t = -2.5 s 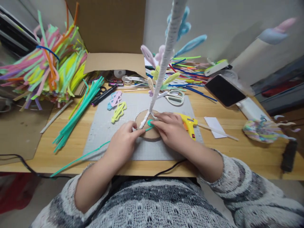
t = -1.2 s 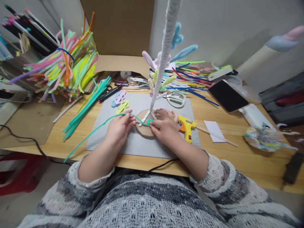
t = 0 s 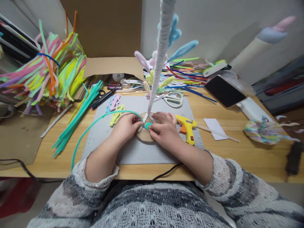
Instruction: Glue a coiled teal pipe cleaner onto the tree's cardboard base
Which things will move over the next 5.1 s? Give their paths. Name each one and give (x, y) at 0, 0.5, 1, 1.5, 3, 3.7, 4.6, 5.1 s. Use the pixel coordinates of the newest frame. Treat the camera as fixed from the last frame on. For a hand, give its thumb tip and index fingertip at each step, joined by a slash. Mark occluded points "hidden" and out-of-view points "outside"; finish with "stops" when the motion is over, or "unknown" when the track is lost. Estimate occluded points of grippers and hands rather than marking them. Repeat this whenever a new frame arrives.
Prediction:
coiled teal pipe cleaner: (107, 115) (114, 123) (112, 118) (116, 123) (115, 125) (129, 144) (130, 148) (129, 144)
left hand: (143, 122)/(140, 124) (145, 122)/(144, 124) (144, 121)/(143, 122) (146, 122)/(149, 122) (143, 123)/(142, 116) (146, 126)/(149, 121) (146, 126)/(150, 123) (149, 125)/(151, 125)

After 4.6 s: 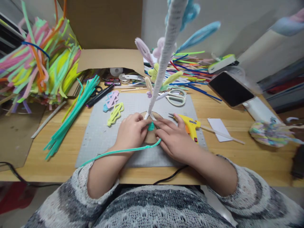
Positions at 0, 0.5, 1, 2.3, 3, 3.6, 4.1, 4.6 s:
coiled teal pipe cleaner: (129, 150) (127, 146) (127, 146) (125, 157) (124, 155) (116, 157) (99, 147) (92, 158)
left hand: (147, 127)/(151, 122) (150, 126)/(151, 124) (151, 129)/(151, 125) (156, 143)/(155, 129) (149, 139)/(155, 135) (126, 151)/(131, 152) unknown
right hand: (159, 139)/(155, 136) (162, 137)/(155, 135) (160, 137)/(152, 135) (161, 136)/(157, 134) (153, 139)/(147, 124) (154, 138)/(146, 128) (152, 138)/(145, 128) (151, 139)/(146, 128)

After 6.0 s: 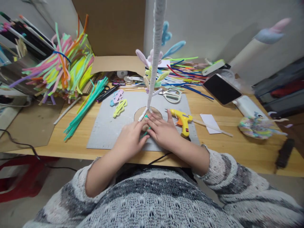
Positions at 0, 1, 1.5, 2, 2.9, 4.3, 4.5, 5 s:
coiled teal pipe cleaner: (144, 133) (146, 116) (148, 117) (148, 118) (148, 117) (123, 149) stops
yellow hot glue gun: (183, 119) (183, 119) (183, 119) (183, 119) (190, 114) (148, 114) stops
long translucent glue stick: (212, 128) (212, 128) (212, 128) (212, 128) (211, 120) (197, 135) (202, 138) (203, 134)
left hand: (147, 134)/(148, 123) (144, 127)/(145, 125) (143, 126)/(149, 123) (142, 127)/(150, 124) (143, 128)/(152, 126) (149, 134)/(148, 134) (149, 134)/(147, 135) (148, 136)/(146, 137)
right hand: (148, 129)/(144, 120) (153, 130)/(146, 117) (158, 125)/(153, 104) (165, 123)/(154, 115) (187, 124)/(190, 125) (166, 122)/(172, 113) (169, 120)/(169, 116) (167, 119)/(167, 117)

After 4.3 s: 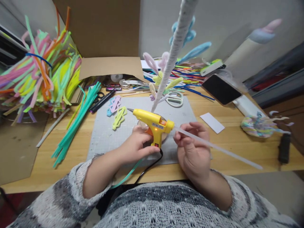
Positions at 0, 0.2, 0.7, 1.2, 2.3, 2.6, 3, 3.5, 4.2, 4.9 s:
coiled teal pipe cleaner: (132, 171) (133, 171) (132, 171) (132, 171) (154, 128) stops
yellow hot glue gun: (153, 123) (152, 123) (153, 125) (153, 125) (197, 126) (183, 125) (181, 127) (181, 128) (180, 131) (175, 130)
long translucent glue stick: (218, 148) (227, 152) (227, 148) (222, 145) (261, 135) (244, 121) (235, 128) (232, 128) (229, 130) (225, 127)
left hand: (161, 150)/(156, 147) (161, 150)/(156, 149) (160, 152)/(156, 152) (160, 153)/(157, 150) (147, 148)/(159, 136) (149, 150)/(165, 141) (152, 150)/(163, 144) (152, 149)/(161, 143) (149, 147)/(153, 144) (149, 147)/(152, 145)
right hand: (183, 137)/(189, 125) (188, 135)/(188, 131) (186, 134)/(186, 132) (187, 133)/(189, 137) (191, 135)/(191, 132) (175, 132)/(177, 132) (172, 133)/(177, 132) (171, 133)/(178, 132) (169, 137)/(178, 136) (165, 135)/(172, 136)

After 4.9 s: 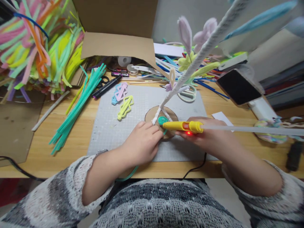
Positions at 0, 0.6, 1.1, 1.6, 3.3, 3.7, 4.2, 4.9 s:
yellow hot glue gun: (186, 127) (187, 127) (183, 123) (182, 120) hidden (191, 114) (195, 118) (205, 116)
long translucent glue stick: (254, 129) (255, 129) (251, 126) (250, 121) hidden (257, 107) (260, 112) (248, 116)
right hand: (177, 131)/(183, 132) (179, 133)/(181, 133) (175, 129)/(180, 128) (174, 125)/(178, 124) unknown

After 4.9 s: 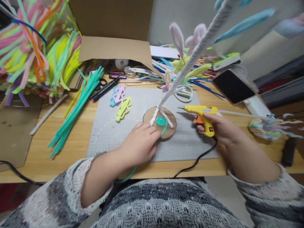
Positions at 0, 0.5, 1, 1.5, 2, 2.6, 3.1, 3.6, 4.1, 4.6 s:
coiled teal pipe cleaner: (161, 122) (161, 122) (161, 122) (161, 123) (160, 121) (138, 142) (131, 150) (124, 137) (128, 110) (133, 105)
yellow hot glue gun: (202, 115) (193, 111) (199, 117) stops
long translucent glue stick: (243, 115) (235, 123) (224, 120) stops
left hand: (153, 143)/(160, 140) (151, 140)/(160, 135) (151, 141)/(159, 136) (151, 138)/(158, 134) (150, 135)/(158, 132) (145, 138)/(149, 131) (103, 180)/(101, 170) (122, 140)/(121, 133) (152, 113)/(150, 113) (157, 109)/(154, 111)
right hand: (201, 113)/(196, 122) (193, 118)/(188, 119) (172, 127)/(166, 125) (171, 128)/(165, 126) (168, 132)/(161, 129) (167, 133)/(160, 130) stops

